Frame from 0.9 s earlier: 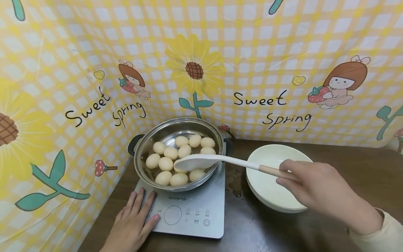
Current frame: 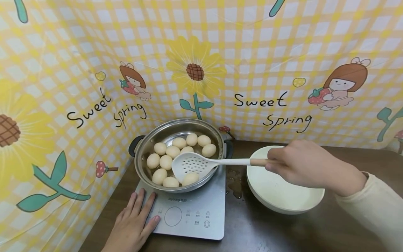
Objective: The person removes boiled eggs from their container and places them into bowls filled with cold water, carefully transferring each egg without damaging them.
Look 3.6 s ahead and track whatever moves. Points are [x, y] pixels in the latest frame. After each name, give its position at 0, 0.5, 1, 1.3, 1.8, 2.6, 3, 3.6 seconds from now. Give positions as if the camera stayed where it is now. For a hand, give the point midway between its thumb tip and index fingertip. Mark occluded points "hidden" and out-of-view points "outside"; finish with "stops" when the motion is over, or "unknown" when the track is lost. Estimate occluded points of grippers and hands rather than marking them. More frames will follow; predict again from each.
white slotted spoon with wooden handle: [215, 162] [214, 164] [213, 164] [213, 163] [214, 164] [225, 162] [233, 160] [248, 154]
pale boiled egg: [190, 179] [186, 180] [183, 176] [182, 172] [184, 171] [192, 169] [201, 165] [215, 154]
right hand: [264, 168] [259, 164] [258, 163] [259, 163] [262, 165] [274, 166] [283, 166] [301, 161]

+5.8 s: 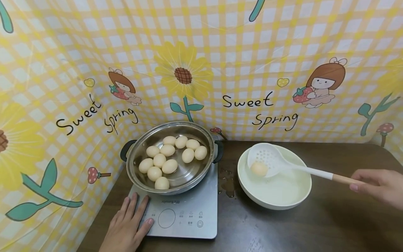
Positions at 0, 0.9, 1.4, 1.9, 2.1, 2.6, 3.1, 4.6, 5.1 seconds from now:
white slotted spoon with wooden handle: [289, 167] [294, 150] [291, 154] [289, 152] [282, 150] [244, 150] [206, 152] [189, 171] [191, 170]
pale boiled egg: [259, 168] [261, 194] stops
pale boiled egg: [162, 183] [162, 183] [162, 183] [162, 183] [162, 183] [162, 183] [162, 183] [172, 181] [171, 180]
right hand: [340, 185] [345, 183] [336, 180] [333, 180] [324, 177] [288, 173] [250, 173] [228, 176] [227, 173]

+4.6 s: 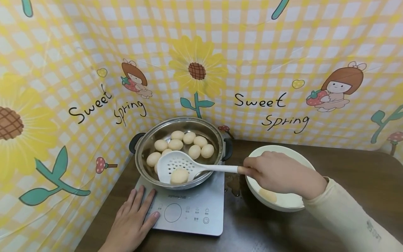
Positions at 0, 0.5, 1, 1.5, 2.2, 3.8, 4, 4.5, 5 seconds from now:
white slotted spoon with wooden handle: [200, 167] [201, 167] [207, 165] [229, 154] [274, 155] [302, 172] [301, 169] [301, 159] [283, 149]
pale boiled egg: [179, 176] [179, 175] [184, 170] [206, 155] [254, 152] [283, 174] [280, 178] [286, 178] [286, 178]
right hand: [240, 175] [238, 172] [246, 170] [272, 166] [325, 173] [348, 197] [346, 193] [347, 187] [328, 178]

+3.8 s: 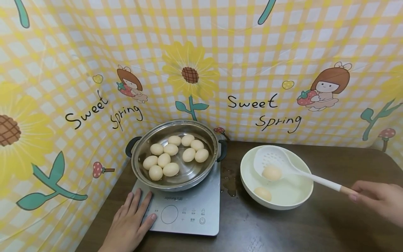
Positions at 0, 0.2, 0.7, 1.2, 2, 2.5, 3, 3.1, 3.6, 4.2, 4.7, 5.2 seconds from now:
white slotted spoon with wooden handle: [295, 171] [294, 167] [293, 157] [275, 149] [227, 139] [221, 145] [217, 155] [215, 157] [206, 161] [197, 168] [197, 168] [203, 165]
pale boiled egg: [201, 155] [201, 155] [201, 155] [201, 155] [201, 155] [201, 155] [191, 167] [189, 169] [179, 181] [168, 178] [168, 170] [175, 164]
right hand: [339, 193] [337, 189] [338, 184] [319, 175] [273, 158] [263, 159] [257, 164] [255, 166] [244, 170] [232, 173] [235, 171] [243, 171]

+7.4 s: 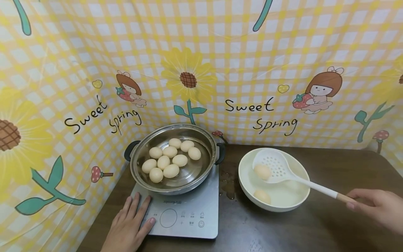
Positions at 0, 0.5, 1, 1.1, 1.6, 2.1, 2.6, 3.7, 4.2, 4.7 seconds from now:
white slotted spoon with wooden handle: [292, 176] [293, 171] [290, 157] [287, 156] [286, 148] [283, 149] [246, 138] [194, 155] [195, 163] [196, 168]
pale boiled egg: [263, 172] [259, 183] [250, 175] stops
pale boiled egg: [171, 171] [171, 171] [171, 171] [171, 171] [171, 171] [171, 171] [171, 171] [171, 171] [166, 184] [170, 184]
right hand: [335, 203] [336, 195] [335, 182] [335, 181] [333, 178] [330, 178] [288, 170] [232, 167] [234, 173] [234, 176]

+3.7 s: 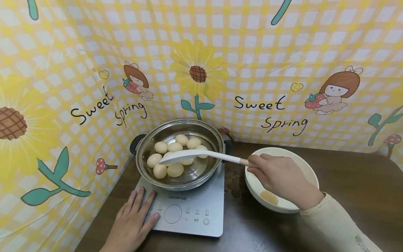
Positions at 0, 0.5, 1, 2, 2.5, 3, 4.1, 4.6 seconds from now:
white slotted spoon with wooden handle: [202, 153] [203, 161] [203, 165] [200, 169] [206, 168] [227, 161] [290, 167] [295, 179]
pale boiled egg: [175, 169] [172, 180] [176, 181] [172, 176] [177, 169] [197, 159] [264, 160] [267, 177]
right hand: [241, 166] [242, 172] [242, 176] [238, 175] [245, 175] [270, 174] [341, 188] [342, 202]

